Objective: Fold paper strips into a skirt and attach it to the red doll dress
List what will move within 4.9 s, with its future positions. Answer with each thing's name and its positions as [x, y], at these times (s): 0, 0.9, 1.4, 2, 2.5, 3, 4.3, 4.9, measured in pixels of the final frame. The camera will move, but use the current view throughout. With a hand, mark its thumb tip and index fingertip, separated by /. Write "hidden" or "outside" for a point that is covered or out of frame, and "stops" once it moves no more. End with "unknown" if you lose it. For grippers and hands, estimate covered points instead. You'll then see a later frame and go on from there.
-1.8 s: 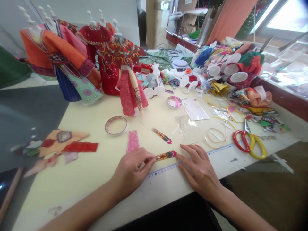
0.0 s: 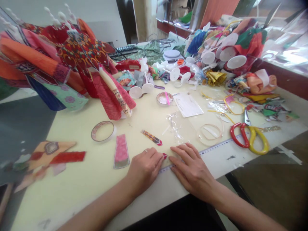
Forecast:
left hand: [162, 158]/[162, 160] [162, 158]/[163, 159] [162, 158]/[162, 159] [162, 158]/[162, 160] [162, 158]/[162, 160] [161, 157]/[162, 160] [155, 158]/[156, 161] [154, 159]/[155, 161]
right hand: [175, 166]/[169, 160] [175, 166]/[169, 160] [175, 165]/[169, 159] [173, 166]/[167, 156] stops

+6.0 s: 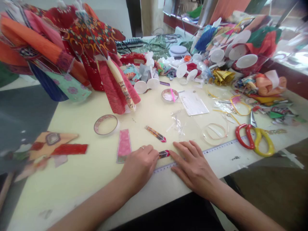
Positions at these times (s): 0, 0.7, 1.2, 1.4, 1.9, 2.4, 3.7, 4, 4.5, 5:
patterned paper strip with pink pointed tip: [161, 155] [161, 155] [160, 155] [160, 155] [160, 156] [160, 156] [157, 158] stops
left hand: [157, 155]/[156, 159] [156, 155]/[155, 159] [157, 155]/[156, 159] [156, 155]/[155, 159] [156, 156]/[155, 160] [156, 156]/[154, 160] [152, 156]/[150, 162] [151, 157]/[149, 162] [150, 157]/[150, 161] [149, 159]/[154, 157]
right hand: [174, 165]/[170, 152] [174, 166]/[170, 153] [174, 166]/[170, 153] [170, 169]/[166, 154] [168, 168]/[165, 154] [171, 166]/[167, 155] [163, 168]/[158, 158] stops

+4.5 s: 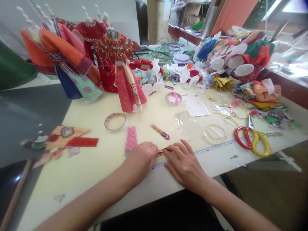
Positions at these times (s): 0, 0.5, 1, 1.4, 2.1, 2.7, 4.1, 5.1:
left hand: [155, 151]/[155, 155] [155, 152]/[158, 152] [153, 153]/[158, 146] [153, 154]/[158, 143] [153, 155]/[159, 146] [154, 155]/[160, 144] [154, 155]/[161, 147] [155, 154]/[160, 148]
right hand: [167, 162]/[163, 153] [168, 162]/[163, 152] [168, 162]/[164, 152] [168, 161]/[164, 152] [168, 161]/[163, 152] [169, 161]/[163, 151] [161, 164]/[156, 156] [161, 164]/[156, 156]

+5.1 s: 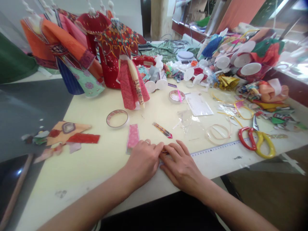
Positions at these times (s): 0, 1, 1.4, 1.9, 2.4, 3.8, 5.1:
patterned paper strip with pink pointed tip: [164, 152] [161, 153] [160, 153] [160, 153] [160, 153] [159, 155] [157, 145]
pink tapered skirt panel: [133, 138] [133, 138] [133, 138] [133, 138] [133, 138] [131, 140] [142, 149]
left hand: [157, 153]/[163, 147] [151, 151]/[158, 141] [150, 152]/[153, 151] [152, 161]/[156, 156] [151, 162]/[154, 158] [125, 138]/[128, 132] [145, 164]/[146, 161]
right hand: [163, 163]/[159, 154] [163, 163]/[158, 154] [164, 163]/[158, 154] [164, 163]/[159, 154] [165, 162]/[160, 154] [166, 157]/[167, 162] [168, 149]/[170, 155]

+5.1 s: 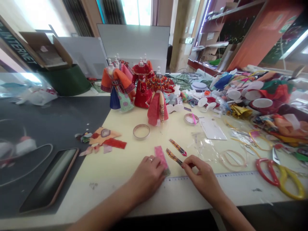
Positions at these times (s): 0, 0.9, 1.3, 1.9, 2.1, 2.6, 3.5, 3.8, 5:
patterned paper strip with pink pointed tip: [175, 158] [153, 159] [152, 157] [146, 161] [148, 161] [150, 163] [152, 163] [151, 159] [152, 161]
patterned paper strip with pink pointed tip: [178, 148] [178, 148] [178, 148] [178, 148] [178, 148] [177, 146] [170, 159] stops
left hand: [162, 174]/[163, 171] [143, 167]/[147, 163] [143, 166]/[147, 163] [140, 164]/[145, 155] [145, 168]/[149, 159] [146, 170]/[152, 163] [148, 170]/[154, 162] [150, 167]/[154, 161] [156, 176]/[161, 162]
right hand: [185, 163]/[186, 169] [154, 162]/[157, 162] [152, 153]/[153, 152] [150, 168]/[146, 165] [151, 169]/[146, 166] [178, 157]/[173, 151] [173, 162]/[169, 158] [171, 155]/[167, 156] [170, 156]/[166, 158]

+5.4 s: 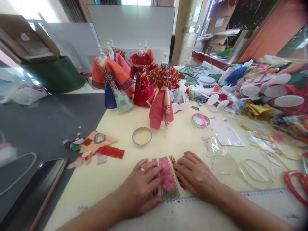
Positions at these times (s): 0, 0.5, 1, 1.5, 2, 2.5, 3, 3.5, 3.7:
left hand: [161, 197]/[165, 180] [161, 196]/[166, 179] [154, 187]/[159, 174] stops

